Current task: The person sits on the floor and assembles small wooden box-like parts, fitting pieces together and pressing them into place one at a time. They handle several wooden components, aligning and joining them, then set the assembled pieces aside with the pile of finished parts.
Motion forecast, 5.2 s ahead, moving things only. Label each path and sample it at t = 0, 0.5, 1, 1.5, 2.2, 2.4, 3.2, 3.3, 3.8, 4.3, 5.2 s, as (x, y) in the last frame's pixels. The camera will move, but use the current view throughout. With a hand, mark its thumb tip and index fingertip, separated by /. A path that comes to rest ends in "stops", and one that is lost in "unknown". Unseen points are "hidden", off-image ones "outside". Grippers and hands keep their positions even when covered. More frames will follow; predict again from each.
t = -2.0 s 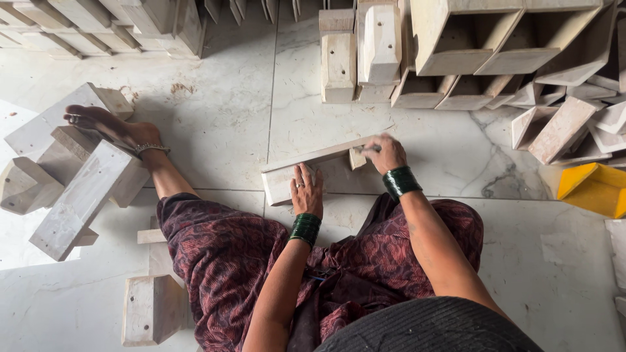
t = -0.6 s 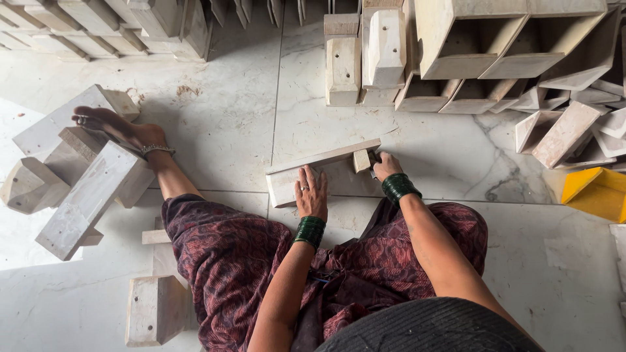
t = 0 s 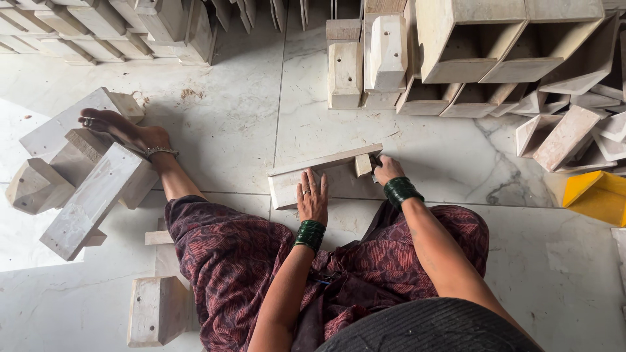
small folded piece of sandpaper: (377, 162) (376, 162) (375, 161) (376, 162) (375, 161) (374, 160) (375, 160) (375, 162) (374, 162) (373, 145) (357, 168)
right hand: (375, 161)/(376, 156) (375, 165)/(376, 161) (374, 162)/(373, 153) (368, 156)/(373, 150) (372, 156)/(372, 148) (369, 157)/(372, 155) (368, 156)/(373, 153) (371, 156)/(373, 155) (373, 158)/(371, 153) (371, 142)/(374, 137) (362, 160)/(355, 160)

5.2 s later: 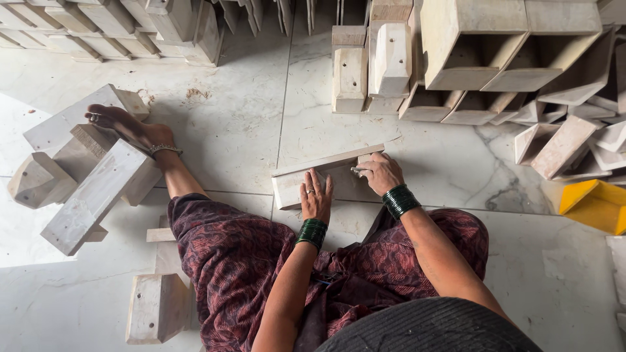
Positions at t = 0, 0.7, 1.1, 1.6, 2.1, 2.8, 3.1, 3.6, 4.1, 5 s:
small folded piece of sandpaper: (358, 171) (369, 161) (369, 162) (356, 167) (333, 190) (315, 178) (316, 185) (307, 176) (294, 174) (304, 197)
left hand: (318, 192)/(329, 171) (316, 192)/(326, 166) (318, 189)/(326, 164) (310, 207)/(324, 178) (300, 214)/(302, 184) (303, 224)/(306, 191) (306, 220)/(302, 188) (305, 218)/(287, 188) (305, 214)/(292, 189) (316, 220)/(298, 192)
right hand: (363, 164)/(356, 163) (367, 157)/(364, 152) (365, 157)/(363, 151) (353, 165)/(349, 156) (332, 188)/(321, 185) (314, 170)/(302, 173) (318, 180)/(305, 183) (309, 172)/(298, 173) (300, 170)/(287, 168) (307, 190)/(295, 194)

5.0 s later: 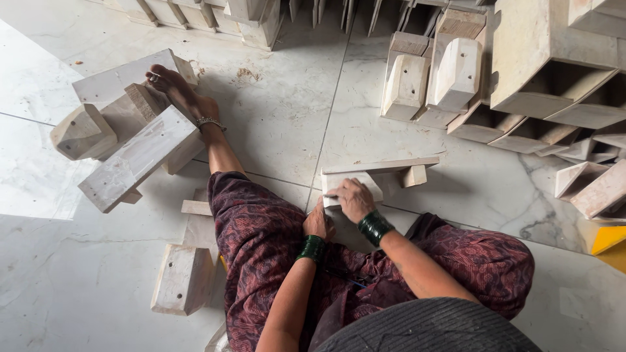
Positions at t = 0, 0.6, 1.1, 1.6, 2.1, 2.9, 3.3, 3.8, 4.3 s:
small folded piece of sandpaper: (333, 196) (343, 178) (342, 181) (344, 176) (346, 179) (338, 188) (345, 182) (345, 182) (348, 170)
left hand: (334, 220)/(321, 190) (329, 221)/(321, 194) (327, 218)/(320, 197) (324, 216)/(319, 196) (338, 241)/(348, 226) (323, 261)/(327, 242) (210, 95)/(186, 69) (191, 86)/(140, 50) (194, 90)/(131, 47)
right hand: (336, 189)/(324, 191) (345, 170)/(337, 173) (348, 178)/(338, 173) (349, 171)/(338, 171) (351, 171)/(340, 172) (344, 178)/(331, 179) (345, 176)/(338, 174) (344, 174)/(336, 171) (347, 171)/(338, 167)

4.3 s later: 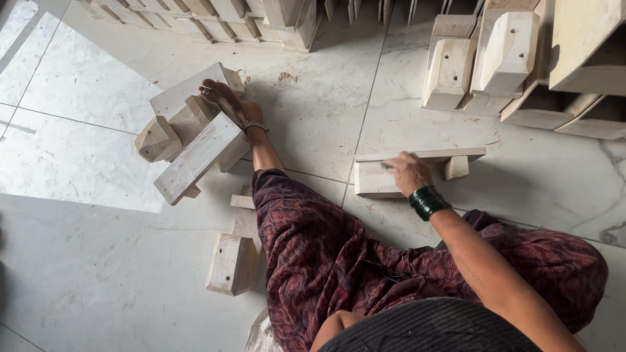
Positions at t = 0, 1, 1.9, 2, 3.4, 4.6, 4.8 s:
whitewashed wooden shelf with two blocks: (415, 168) (415, 168) (415, 168) (415, 168) (410, 176) (417, 174) (433, 159)
small folded piece of sandpaper: (389, 165) (424, 176) (411, 144) (460, 142) (465, 158) (404, 169) (409, 165)
left hand: (238, 95)/(184, 64) (224, 80)/(188, 55) (341, 261)/(344, 253) (319, 257)/(318, 243) (240, 94)/(192, 83) (373, 199)/(364, 142) (378, 178)/(372, 114)
right hand: (387, 166)/(378, 162) (420, 174)/(420, 168) (412, 152)/(398, 140) (454, 138)/(453, 124) (449, 154)/(450, 147) (387, 165)/(394, 157) (389, 160)/(397, 152)

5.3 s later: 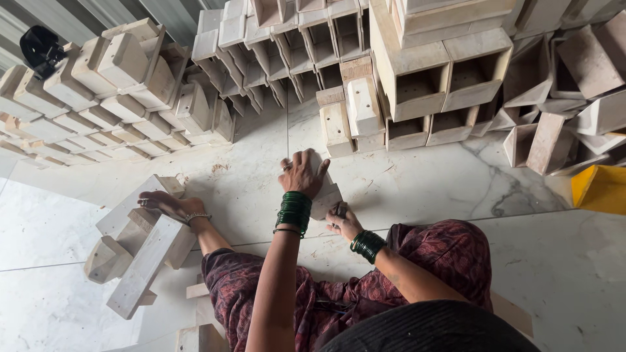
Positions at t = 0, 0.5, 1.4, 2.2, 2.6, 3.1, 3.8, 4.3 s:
whitewashed wooden shelf with two blocks: (320, 191) (326, 182) (322, 185) (332, 186) (339, 181) (340, 185) (337, 184) (331, 188)
small folded piece of sandpaper: (340, 209) (359, 203) (352, 202) (348, 147) (376, 188) (343, 244) (429, 284) (347, 152)
left hand: (328, 165)/(313, 151) (333, 166)/(318, 151) (313, 146)/(312, 150) (321, 149)/(320, 156) (327, 147)/(327, 152) (326, 145)/(325, 153) (323, 141)/(322, 146) (322, 147)/(320, 153)
right hand: (319, 205)/(324, 200) (341, 199)/(346, 197) (350, 195)/(344, 192) (342, 149)/(338, 136) (375, 180)/(369, 178) (337, 254)/(342, 247) (418, 295)/(424, 290) (340, 150)/(340, 147)

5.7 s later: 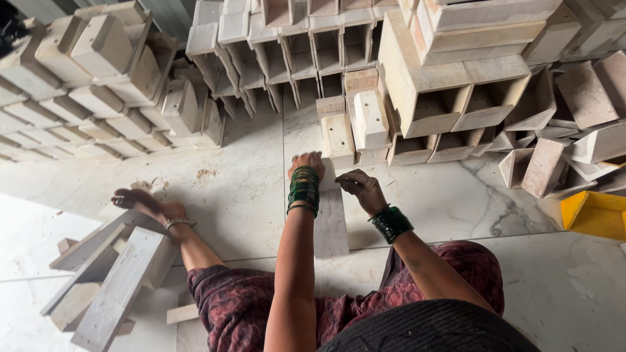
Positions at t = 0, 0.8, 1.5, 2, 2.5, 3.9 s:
whitewashed wooden shelf with two blocks: (329, 207) (332, 238) (353, 219) (341, 208) (311, 218) (340, 219)
small folded piece of sandpaper: (346, 181) (354, 226) (370, 225) (351, 231) (333, 237) (363, 252)
left hand: (319, 151)/(317, 158) (325, 206)/(313, 200) (358, 185)/(335, 180) (351, 176)/(337, 177) (328, 202)/(308, 180) (357, 198)/(333, 183)
right hand: (341, 180)/(334, 176) (351, 219)/(346, 215) (374, 206)/(363, 205) (358, 208)/(346, 205) (339, 222)/(329, 219) (361, 227)/(351, 224)

